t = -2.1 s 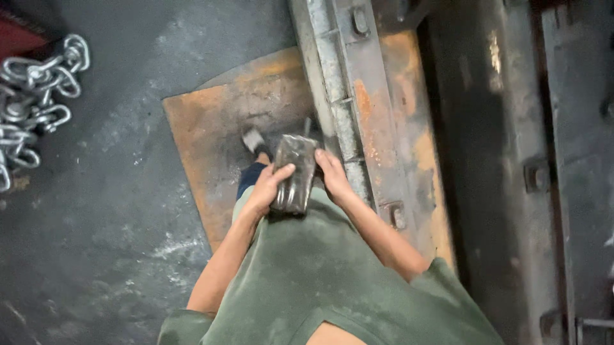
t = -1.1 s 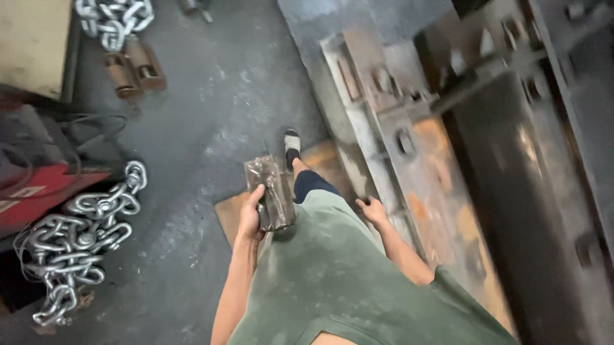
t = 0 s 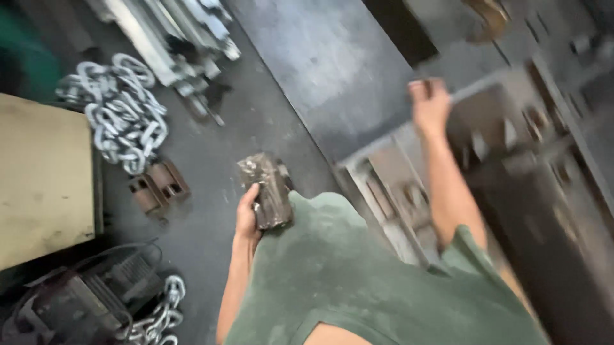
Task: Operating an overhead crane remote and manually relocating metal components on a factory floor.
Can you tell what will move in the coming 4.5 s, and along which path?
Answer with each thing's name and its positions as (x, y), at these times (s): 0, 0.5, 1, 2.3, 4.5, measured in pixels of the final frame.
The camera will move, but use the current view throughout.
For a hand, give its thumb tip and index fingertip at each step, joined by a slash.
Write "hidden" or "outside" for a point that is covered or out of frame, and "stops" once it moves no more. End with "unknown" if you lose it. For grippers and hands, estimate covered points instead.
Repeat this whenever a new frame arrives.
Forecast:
plastic-wrapped crane remote control: (266, 191) (242, 94) outside outside outside
rusty crane chain with hook: (489, 17) outside outside outside hidden
long dark steel channel beam: (446, 29) outside outside outside hidden
left hand: (252, 187)/(266, 184) (232, 83)/(243, 85) outside outside outside
right hand: (415, 86)/(423, 85) outside outside outside unknown

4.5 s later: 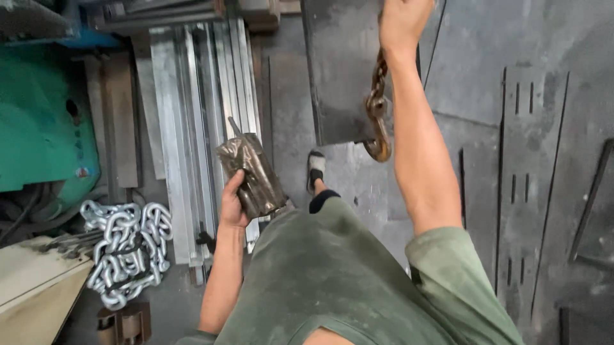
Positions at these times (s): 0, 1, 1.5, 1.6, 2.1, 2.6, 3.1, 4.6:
plastic-wrapped crane remote control: (252, 176) (291, 109) (286, 45) (283, 31) (275, 17) (272, 8) outside (291, 70)
left hand: (239, 172)/(251, 164) (279, 98)/(287, 93) (277, 30)/(286, 31) (275, 15)/(281, 18) outside/(267, 2) outside outside (279, 60)/(286, 64)

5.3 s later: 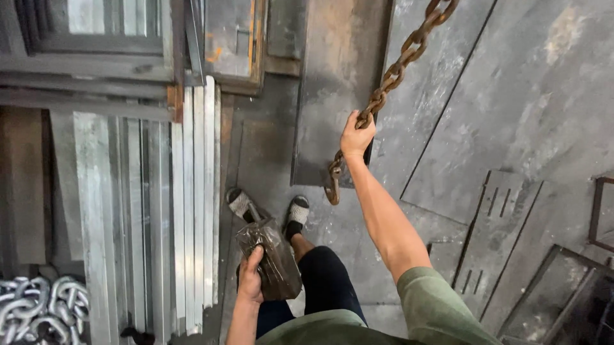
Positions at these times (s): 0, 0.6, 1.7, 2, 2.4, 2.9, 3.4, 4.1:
plastic-wrapped crane remote control: (271, 260) (260, 253) (235, 243) (236, 242) (232, 251) (220, 243) (226, 274) outside
rusty crane chain with hook: (376, 103) (332, 107) (291, 92) (289, 87) (288, 79) (259, 61) (303, 8) (303, 8)
long dark steel channel beam: (338, 81) (296, 96) (256, 78) (253, 73) (254, 63) (219, 51) (285, 6) (285, 6)
left hand: (258, 249)/(264, 240) (252, 245)/(255, 232) (228, 234)/(234, 227) (231, 235)/(234, 225) (224, 240)/(226, 236) (214, 229)/(220, 224) (212, 269)/(221, 258) outside
right hand: (355, 110)/(355, 117) (340, 108)/(341, 117) (320, 103)/(321, 110) (315, 101)/(317, 109) (309, 100)/(311, 106) (271, 99)/(285, 98) (323, 188)/(328, 184) (341, 217)/(341, 210)

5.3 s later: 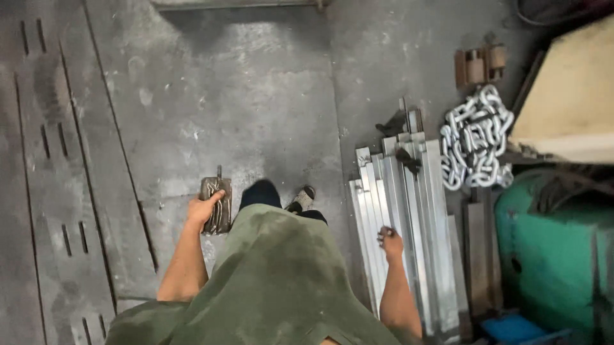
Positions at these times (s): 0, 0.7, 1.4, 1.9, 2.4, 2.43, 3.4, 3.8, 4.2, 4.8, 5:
plastic-wrapped crane remote control: (216, 204) (193, 161) (186, 96) (144, 30) outside outside outside outside outside outside outside
left hand: (221, 194)/(210, 200) (191, 147)/(185, 165) (187, 78)/(191, 106) (139, 5)/(144, 34) outside outside outside outside outside outside outside
right hand: (381, 229)/(380, 228) (348, 139)/(348, 141) (335, 25)/(334, 29) outside outside outside outside outside outside outside outside

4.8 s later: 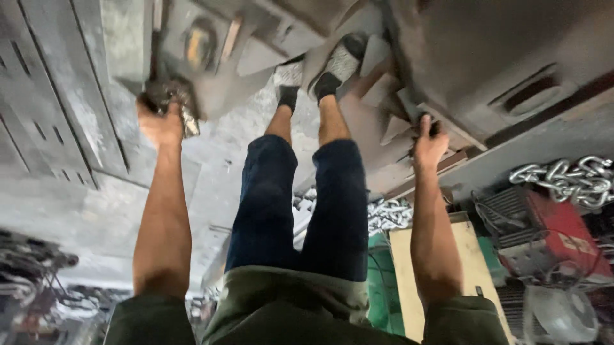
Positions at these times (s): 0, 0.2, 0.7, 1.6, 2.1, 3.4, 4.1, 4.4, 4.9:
plastic-wrapped crane remote control: (173, 105) (170, 86) (185, 117) stops
V-shaped steel bracket: (393, 48) (397, 42) (397, 44) (393, 54) (385, 2) (366, 74) (261, 187) (205, 221) (147, 209)
left hand: (176, 98)/(142, 93) (191, 72)/(154, 71) (261, 9)/(249, 19) outside/(218, 10) outside/(241, 3) (211, 195)/(210, 197) (198, 266)/(205, 266) (175, 277)/(180, 280) (154, 266)/(168, 265)
right hand: (426, 116)/(423, 125) (429, 117)/(427, 127) (416, 131)/(447, 105) (444, 115)/(427, 127) (434, 110)/(428, 130) (449, 233)/(445, 245) (405, 274)/(398, 266) (302, 271)/(301, 279) (146, 238)/(158, 250)

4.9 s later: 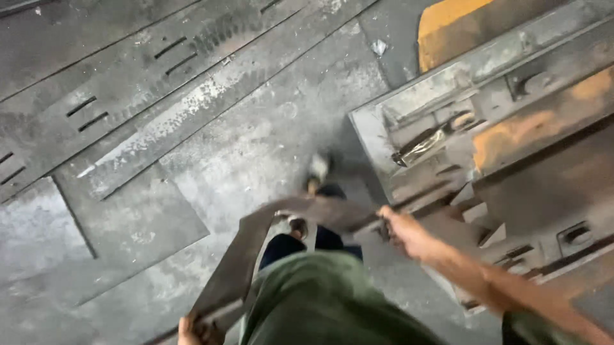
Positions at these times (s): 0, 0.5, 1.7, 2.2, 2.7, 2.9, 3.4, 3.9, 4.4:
V-shaped steel bracket: (293, 208) (309, 70) outside outside outside outside stops
left hand: (193, 300)/(205, 310) (184, 126)/(199, 131) outside outside outside outside outside outside outside
right hand: (382, 205)/(389, 220) (402, 87)/(410, 100) outside outside outside outside (352, 56)/(350, 69) (355, 126)/(350, 139) (347, 122)/(335, 125)

